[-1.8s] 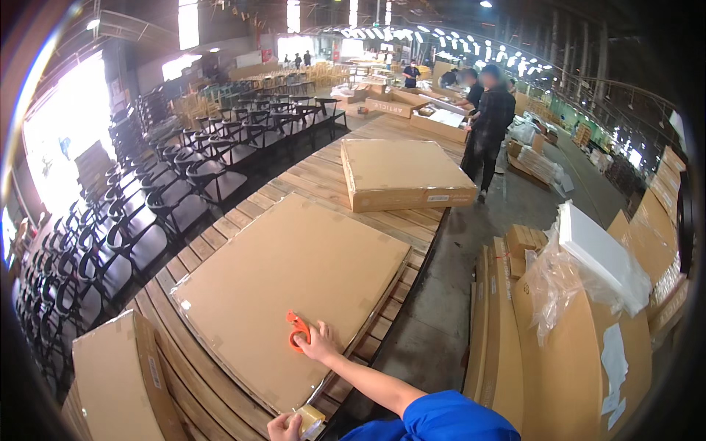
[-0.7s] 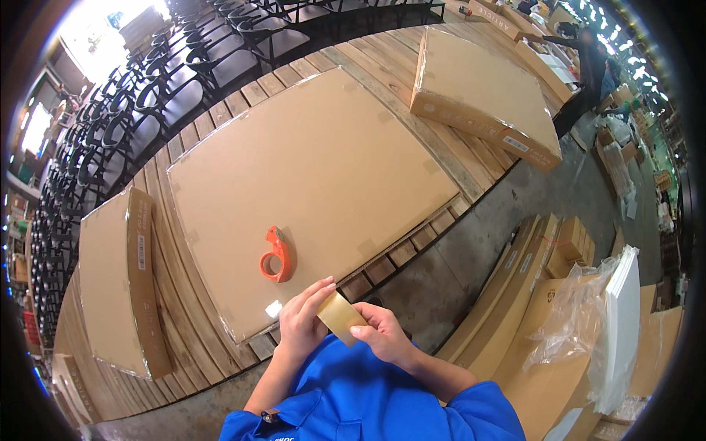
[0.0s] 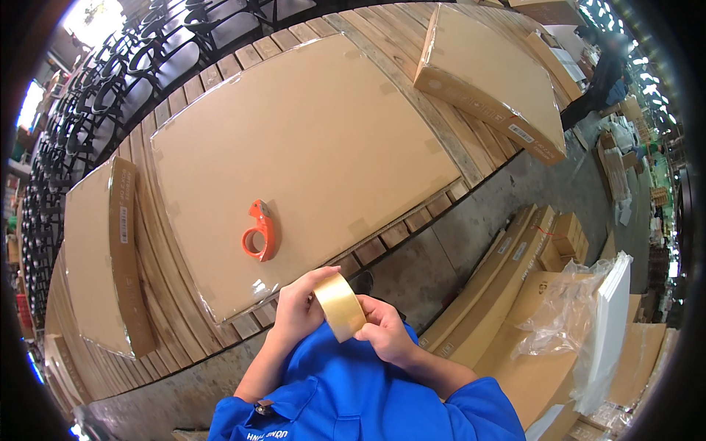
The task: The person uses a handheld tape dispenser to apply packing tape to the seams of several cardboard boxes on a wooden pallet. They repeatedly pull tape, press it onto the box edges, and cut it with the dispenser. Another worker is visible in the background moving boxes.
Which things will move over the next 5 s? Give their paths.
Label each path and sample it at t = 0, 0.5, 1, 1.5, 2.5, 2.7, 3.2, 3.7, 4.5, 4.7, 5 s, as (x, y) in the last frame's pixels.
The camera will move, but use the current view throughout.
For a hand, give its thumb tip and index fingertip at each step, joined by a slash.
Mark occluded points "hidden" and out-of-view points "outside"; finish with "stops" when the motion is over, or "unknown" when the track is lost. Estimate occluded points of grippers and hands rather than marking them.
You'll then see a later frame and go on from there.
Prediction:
roll of clear packing tape: (340, 306) (352, 302) (364, 297) (372, 288) (392, 275) (395, 273) (409, 278) (422, 277) (430, 268) (432, 265) (435, 263)
left hand: (323, 293)/(334, 269) (342, 287)/(341, 264) (357, 284)/(358, 259) (353, 274)/(357, 250) (370, 261)/(385, 244) (376, 259)/(389, 243) (380, 270)/(392, 251) (397, 272)/(411, 250) (407, 266)/(420, 242) stops
right hand: (354, 327)/(334, 304) (370, 328)/(347, 300) (393, 309)/(357, 287) (399, 298)/(369, 287) (410, 293)/(386, 275) (412, 291)/(390, 272) (431, 288)/(435, 268) (443, 276)/(447, 271) (450, 265)/(452, 260) (450, 264)/(456, 256) (451, 266)/(457, 256)

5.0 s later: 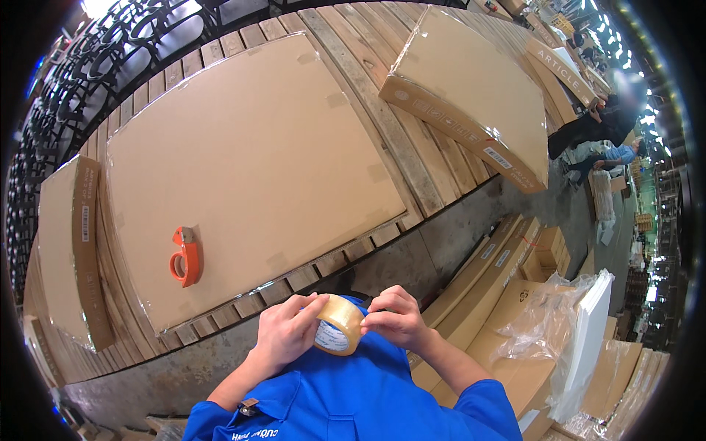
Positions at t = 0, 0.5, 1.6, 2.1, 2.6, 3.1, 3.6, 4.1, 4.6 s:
roll of clear packing tape: (338, 324) (335, 318) (345, 305) (379, 305) (384, 298) (392, 291) (402, 283) (411, 278) (420, 273)
left hand: (313, 318)/(325, 296) (312, 314)/(321, 291) (324, 302)/(337, 281) (351, 298)/(371, 276) (359, 288)/(377, 268) (369, 283)/(388, 261) (378, 279)/(397, 254) (390, 273)/(406, 248) (396, 267)/(411, 248)
right hand: (358, 328)/(363, 321) (359, 316)/(364, 310) (385, 328)/(388, 322) (405, 309)/(412, 302) (409, 304)/(412, 301) (411, 300)/(420, 289) (421, 287)/(429, 281) (431, 274)/(433, 271) (438, 281)/(445, 271)

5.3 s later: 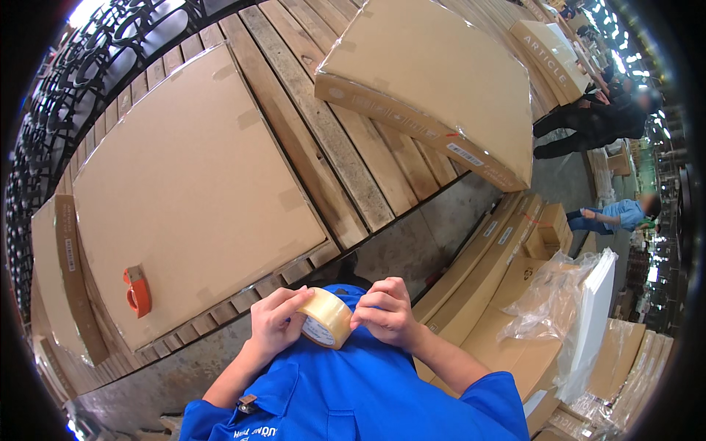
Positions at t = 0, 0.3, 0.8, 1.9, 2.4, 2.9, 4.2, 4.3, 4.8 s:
orange tape dispenser: (138, 293) (138, 293) (138, 293) (138, 293) (138, 293) (138, 293) (158, 340) (154, 356) (163, 367)
roll of clear packing tape: (325, 319) (337, 314) (347, 309) (371, 298) (336, 322) (289, 359) (196, 401) (187, 384) (188, 375)
left hand: (304, 309)/(312, 291) (314, 307)/(325, 287) (323, 302)/(332, 282) (342, 298)/(350, 276) (313, 306)/(305, 307) (299, 367)/(272, 338) (179, 399)/(182, 403) (175, 391)/(176, 393) (166, 372)/(169, 376)
right hand: (350, 321)/(357, 316) (361, 317)/(369, 308) (370, 312)/(381, 302) (392, 300)/(397, 291) (360, 325)/(362, 329) (310, 375)/(311, 382) (168, 331)/(163, 322) (171, 352)/(164, 341) (194, 383)/(174, 348)

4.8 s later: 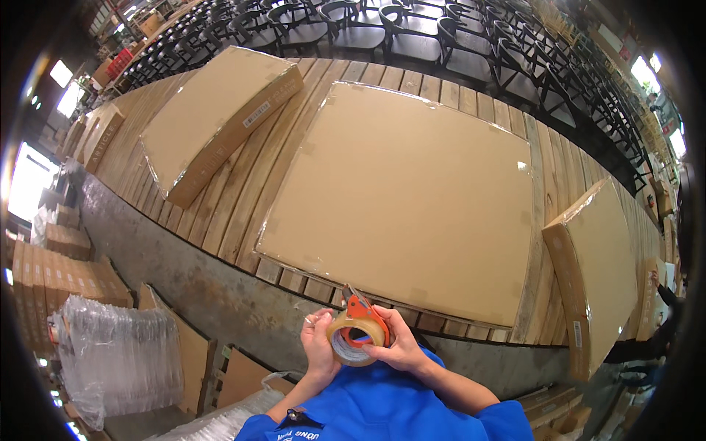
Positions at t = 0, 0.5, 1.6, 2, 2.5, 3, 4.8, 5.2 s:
orange tape dispenser: (362, 318) (382, 324) (462, 327) (442, 370) (479, 413) (453, 259) (448, 431) (448, 431)
roll of clear packing tape: (356, 338) (378, 347) (463, 376) (455, 403) outside (451, 276) outside outside
scrap strip of clear tape: hidden hidden (424, 303) (333, 251) (363, 300) (318, 365) (388, 356) (377, 364)
left hand: (324, 315)/(322, 320) (341, 317)/(337, 315) (437, 293)/(428, 290) (267, 166)/(265, 164) (303, 273)/(300, 276) (289, 366)/(265, 363) (341, 382)/(332, 341) (425, 387)/(409, 359)
right hand: (362, 350)/(369, 309) (383, 356)/(390, 315) (486, 323)/(442, 307) (465, 354)/(431, 357) (487, 355)/(462, 378) (470, 244)/(458, 239) (402, 348)/(377, 330) (420, 392)/(392, 317)

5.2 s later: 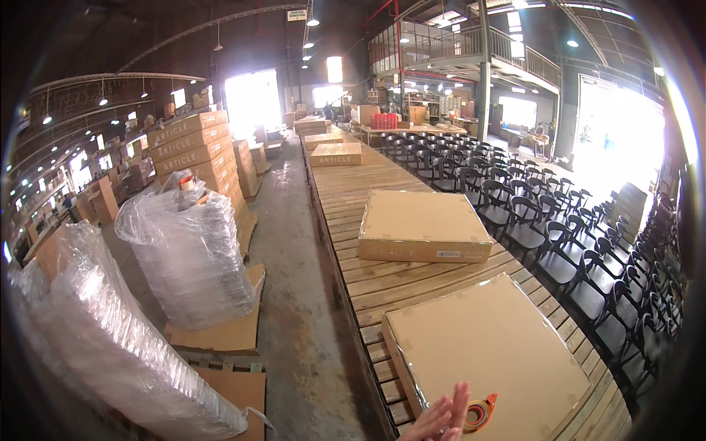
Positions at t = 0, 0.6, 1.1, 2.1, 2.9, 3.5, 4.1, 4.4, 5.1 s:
orange tape dispenser: (481, 412) (481, 412) (481, 412) (481, 412) (495, 380) outside outside outside outside
roll of clear packing tape: (475, 417) (475, 417) (475, 417) (475, 417) (491, 385) outside outside hidden hidden
scrap strip of clear tape: (421, 415) (416, 403) (426, 421) (265, 326) (306, 357) hidden hidden hidden hidden
left hand: outside/(450, 415) (398, 416)/(402, 372) (411, 440)/(415, 401) (250, 331)/(236, 302) (305, 349)/(302, 344) outside outside outside (438, 432)/(425, 414)
right hand: (445, 427)/(464, 388) (396, 436)/(417, 408) (424, 424)/(438, 395) (406, 406)/(411, 403) (476, 416)/(473, 408) outside outside outside outside

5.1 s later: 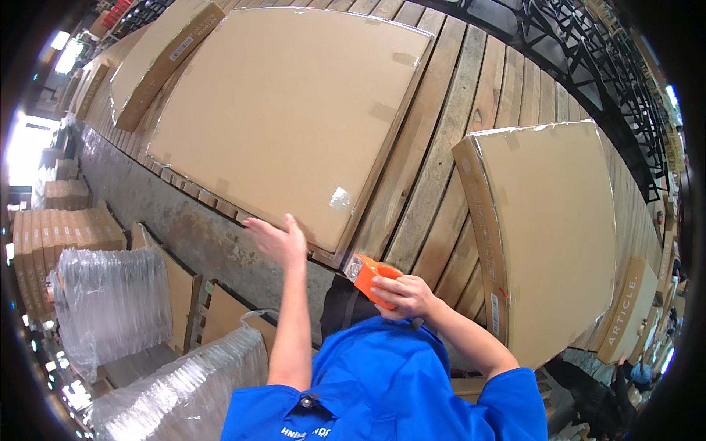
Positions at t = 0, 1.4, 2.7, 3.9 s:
orange tape dispenser: (373, 280) (296, 256) (378, 87) (431, 43)
roll of clear packing tape: hidden (309, 256) (388, 75) (438, 31)
large flat cardboard box: (284, 121) (276, 97) (273, 86) (273, 86)
left hand: (286, 219)/(248, 218) (216, 189)/(200, 187) (222, 210)/(217, 206) (208, 217)/(207, 215)
right hand: (383, 301)/(374, 290) (308, 293)/(291, 278) (424, 121)/(400, 111) (472, 77)/(449, 67)

